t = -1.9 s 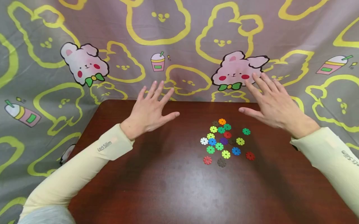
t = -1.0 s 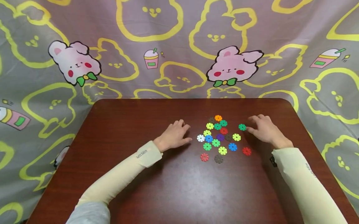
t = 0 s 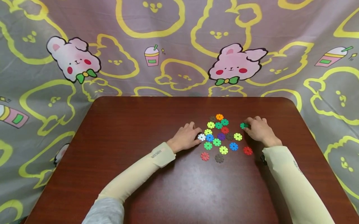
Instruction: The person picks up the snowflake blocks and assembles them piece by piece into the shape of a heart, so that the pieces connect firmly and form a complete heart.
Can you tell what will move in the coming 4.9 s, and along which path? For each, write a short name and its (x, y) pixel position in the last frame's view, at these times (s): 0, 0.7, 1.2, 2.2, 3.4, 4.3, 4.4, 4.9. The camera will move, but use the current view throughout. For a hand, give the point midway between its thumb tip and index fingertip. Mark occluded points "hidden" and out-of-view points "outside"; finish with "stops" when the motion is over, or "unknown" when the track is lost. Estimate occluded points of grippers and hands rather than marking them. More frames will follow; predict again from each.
white snowflake block: (201, 137) (201, 138) (200, 137) (189, 122) (186, 107) (190, 110) stops
green snowflake block: (243, 126) (244, 127) (245, 127) (240, 125) (215, 103) (201, 108) (201, 109) (198, 110)
left hand: (202, 137) (201, 138) (200, 138) (190, 122) (187, 109) (191, 111) stops
right hand: (245, 126) (246, 128) (246, 128) (241, 125) (218, 103) (204, 109) (204, 110) (201, 111)

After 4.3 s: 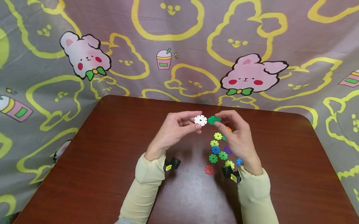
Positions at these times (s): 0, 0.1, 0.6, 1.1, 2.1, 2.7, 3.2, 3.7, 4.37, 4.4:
white snowflake block: (201, 120) (201, 121) (201, 122) (200, 120) (201, 118) (197, 114) stops
green snowflake block: (214, 120) (214, 121) (211, 121) (209, 120) (209, 118) (205, 115) stops
left hand: (202, 121) (202, 121) (202, 121) (201, 120) (200, 118) (196, 115) stops
right hand: (216, 120) (216, 120) (212, 121) (210, 120) (210, 120) (222, 114) (257, 110) (243, 131) (234, 142) (234, 142)

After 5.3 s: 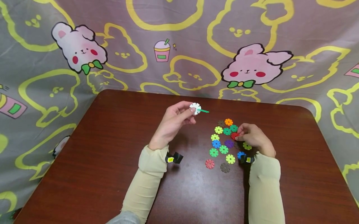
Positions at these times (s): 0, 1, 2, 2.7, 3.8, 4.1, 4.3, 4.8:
white snowflake block: (195, 109) (199, 112) (204, 118) (205, 119) (206, 120) (205, 118) (203, 117) (200, 116)
green snowflake block: (204, 111) (206, 118) (207, 126) (205, 128) (209, 129) (211, 125) (211, 121) (209, 115)
red snowflake block: (235, 135) (232, 113) (217, 115) (214, 117) (213, 115) (211, 111) (207, 108) (198, 109)
left hand: (196, 109) (199, 111) (204, 115) stops
right hand: (238, 136) (235, 114) (219, 115) (215, 117) (214, 115) (224, 109) (235, 105) (240, 114)

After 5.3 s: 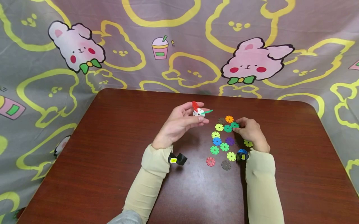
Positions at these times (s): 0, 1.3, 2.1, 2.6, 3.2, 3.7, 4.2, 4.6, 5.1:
teal-green snowflake block: (234, 126) (235, 115) (220, 108) (220, 109) (219, 110) (218, 112) (215, 113) stops
right hand: (235, 125) (237, 115) (223, 106) (222, 106) (221, 107) (220, 109) stops

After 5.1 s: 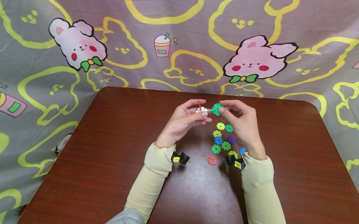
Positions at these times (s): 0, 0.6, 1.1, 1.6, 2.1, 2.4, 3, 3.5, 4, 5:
green snowflake block: (210, 111) (210, 111) (210, 111) (210, 111) (210, 111) (208, 110) (203, 107) stops
red snowflake block: (200, 105) (198, 104) (198, 104) (199, 104) (198, 103) (197, 103) (191, 106) (190, 108) (190, 111) (187, 111)
teal-green snowflake block: (218, 110) (217, 109) (218, 109) (218, 109) (217, 109) (216, 108) (209, 103) stops
green snowflake block: (229, 128) (229, 128) (229, 128) (229, 129) (230, 129) (231, 128) (233, 108) (223, 109) (219, 108) (215, 108)
right hand: (220, 107) (236, 105) (229, 127) (229, 129) (230, 129) (231, 128) (233, 107) (223, 110) (218, 110) (215, 108)

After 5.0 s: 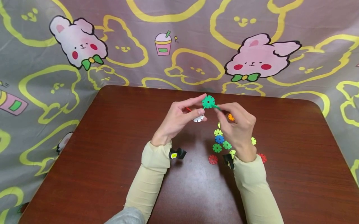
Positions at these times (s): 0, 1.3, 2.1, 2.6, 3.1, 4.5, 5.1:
teal-green snowflake block: (209, 102) (205, 101) (206, 101) (207, 102) (206, 102) (202, 99) (202, 99)
yellow snowflake block: (219, 125) (219, 125) (222, 125) (223, 127) (225, 129) (220, 110) (219, 109)
right hand: (216, 108) (235, 99) (222, 124) (223, 127) (225, 131) (221, 108) (220, 108)

